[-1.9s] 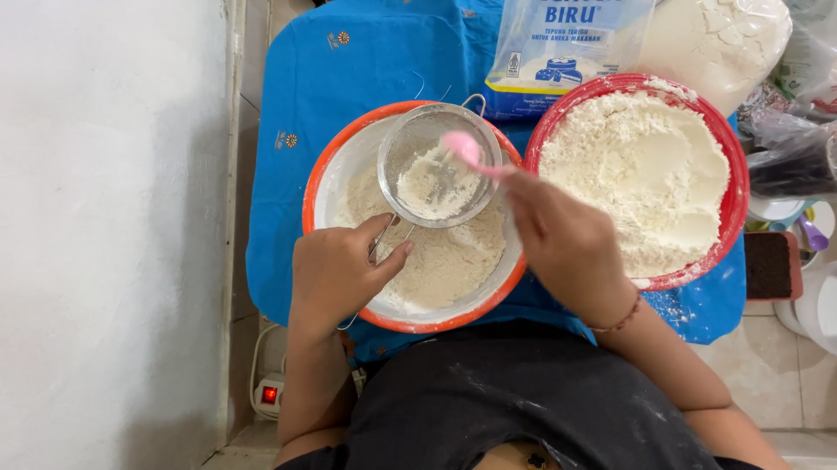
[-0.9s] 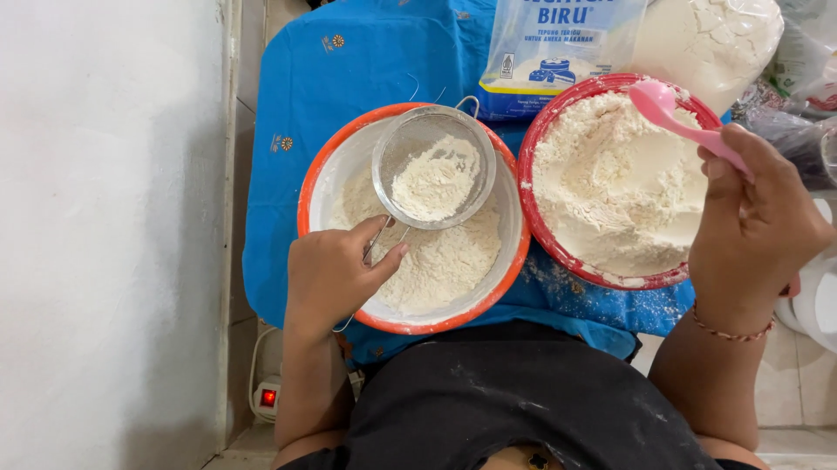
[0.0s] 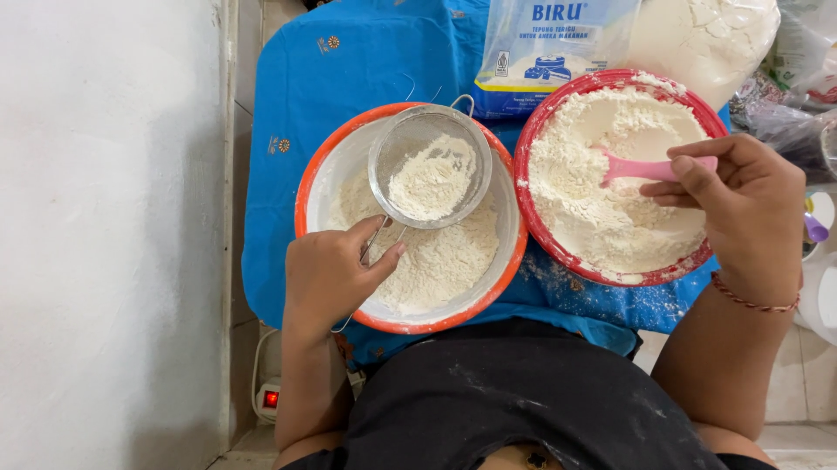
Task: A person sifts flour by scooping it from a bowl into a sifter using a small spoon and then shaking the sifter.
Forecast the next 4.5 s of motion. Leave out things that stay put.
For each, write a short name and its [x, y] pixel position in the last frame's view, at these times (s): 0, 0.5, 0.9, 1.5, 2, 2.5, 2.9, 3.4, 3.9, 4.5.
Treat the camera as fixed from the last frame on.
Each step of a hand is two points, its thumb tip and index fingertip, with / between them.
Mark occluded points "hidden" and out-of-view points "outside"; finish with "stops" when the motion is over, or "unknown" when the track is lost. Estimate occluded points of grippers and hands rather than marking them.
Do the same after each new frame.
pink plastic spoon: [638, 170] [671, 141] [547, 153] [463, 159] [466, 203] [433, 182] [441, 155] [429, 201] [479, 192] [441, 188]
right hand: [681, 163]/[683, 155] [743, 143]/[743, 136] [581, 178]/[601, 163] [499, 201]/[477, 186] [493, 217]/[481, 209] [460, 211]/[444, 198] [463, 187]/[452, 159] [457, 231]/[440, 217] [509, 223]/[496, 197] [468, 217]/[455, 198]

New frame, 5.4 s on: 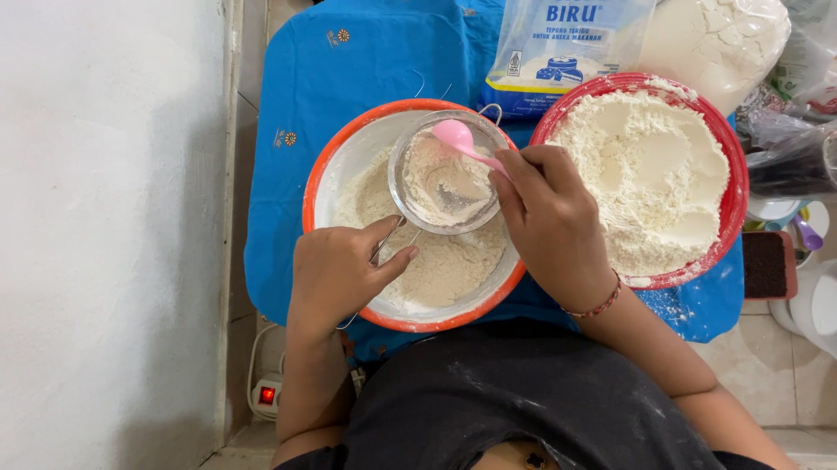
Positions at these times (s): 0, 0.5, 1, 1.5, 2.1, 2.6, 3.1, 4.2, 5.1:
pink plastic spoon: [472, 150] [471, 206] [466, 192] [450, 202] [493, 163] [467, 216] [456, 210] [455, 204] [492, 173]
right hand: [497, 175]/[500, 151] [491, 223]/[492, 209] [492, 213]/[486, 194] [475, 223]/[471, 209] [516, 186]/[516, 171] [497, 230]/[496, 219] [482, 230]/[481, 217] [487, 219]/[486, 209] [521, 197]/[520, 182]

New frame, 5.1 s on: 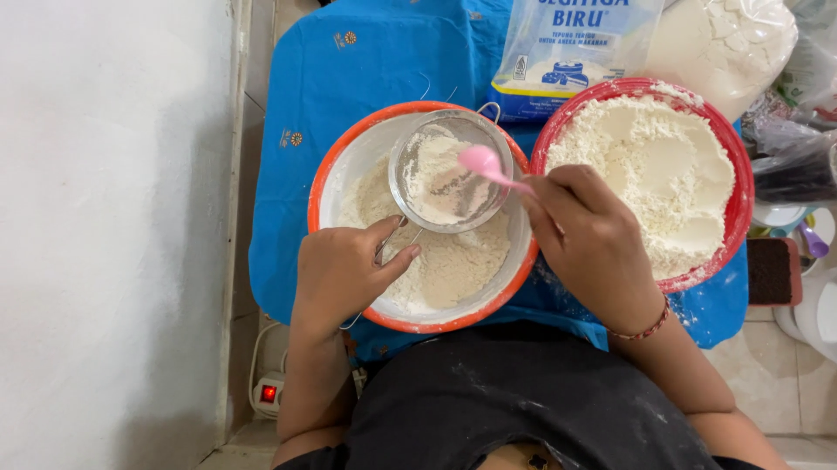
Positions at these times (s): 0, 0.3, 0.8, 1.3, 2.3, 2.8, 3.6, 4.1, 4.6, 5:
pink plastic spoon: [498, 175] [460, 225] [467, 194] [477, 171] [457, 202] [464, 197] [453, 215] [475, 171] [471, 206] [492, 188]
right hand: [527, 199]/[527, 184] [492, 240]/[491, 227] [492, 212]/[494, 206] [502, 198]/[503, 189] [484, 217]/[490, 211] [494, 215]/[495, 202] [483, 224]/[482, 215] [501, 190]/[503, 182] [497, 219]/[503, 211] [520, 207]/[521, 190]

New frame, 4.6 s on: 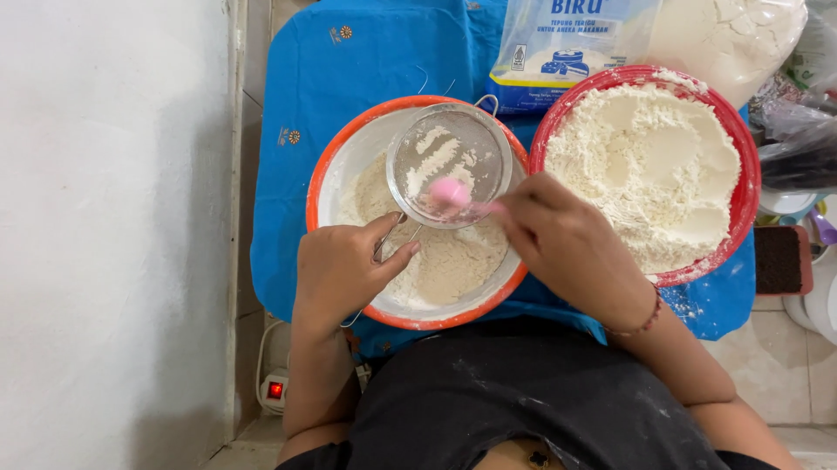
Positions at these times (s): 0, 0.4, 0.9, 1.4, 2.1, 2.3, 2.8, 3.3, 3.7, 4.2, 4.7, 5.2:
pink plastic spoon: [469, 202] [490, 184] [747, 175] [770, 196] [687, 211] [676, 197] [667, 155] [505, 145] [492, 156] [720, 102] [827, 86] [736, 106]
metal mesh sifter: [449, 167] [449, 168] [443, 166] [441, 165] [438, 157] [436, 158] [434, 157] [435, 157] [435, 157] [442, 160] [446, 161] [439, 163]
left hand: [411, 249]/[398, 222] [412, 248]/[398, 223] [409, 241]/[388, 216] [409, 241]/[389, 214] [411, 234]/[394, 211] [410, 234]/[391, 211] [408, 233]/[386, 210] [409, 234]/[386, 212] [408, 234]/[385, 209] [414, 236]/[392, 213] stops
right hand: [497, 215]/[502, 207] [519, 203]/[520, 186] [772, 184]/[779, 189] [811, 204]/[807, 207] [720, 219]/[710, 203] [718, 199]/[707, 192] [752, 159]/[720, 142] [559, 163]/[538, 120] [547, 173]/[528, 144] [791, 101]/[792, 79] outside/[832, 122] [779, 125]/[783, 110]

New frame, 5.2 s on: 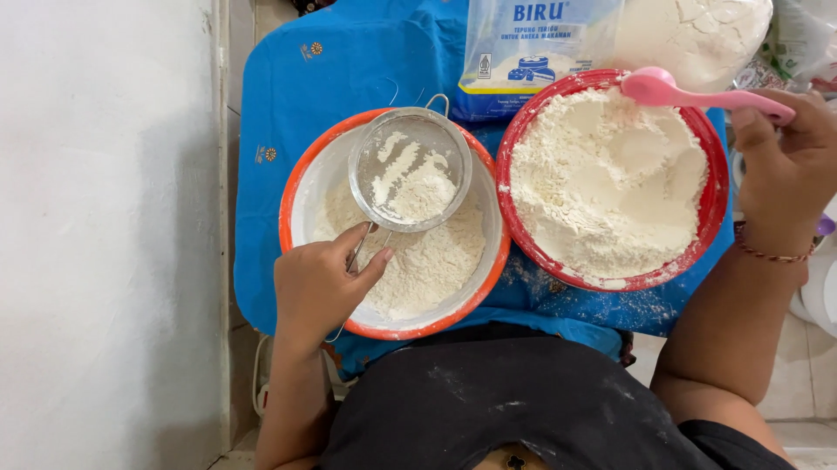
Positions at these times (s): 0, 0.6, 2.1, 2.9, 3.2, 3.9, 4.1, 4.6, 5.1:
pink plastic spoon: [700, 98] [652, 137] [539, 150] [443, 186] [450, 207] [430, 188] [417, 199] [418, 203] [447, 172]
right hand: [743, 114]/[745, 99] [693, 134]/[686, 109] [586, 162]/[589, 143] [459, 208]/[450, 197] [470, 214]/[463, 212] [441, 221]/[426, 215] [442, 227]/[426, 218] [432, 232]/[420, 206] [457, 200]/[446, 171]

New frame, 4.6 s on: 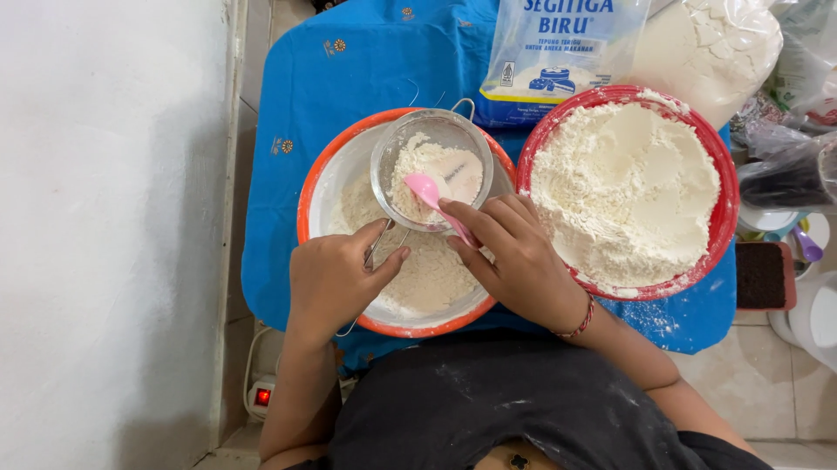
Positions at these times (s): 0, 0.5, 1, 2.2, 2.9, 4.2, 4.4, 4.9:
pink plastic spoon: [438, 205] [469, 177] [450, 201] [441, 215] [449, 199] [456, 217] [470, 193] [440, 211]
right hand: [449, 234]/[440, 208] [477, 204]/[468, 175] [469, 221]/[456, 192] [453, 233]/[440, 209] [463, 219]/[449, 191] [476, 222]/[462, 204] [483, 209]/[473, 186] [460, 227]/[447, 207]

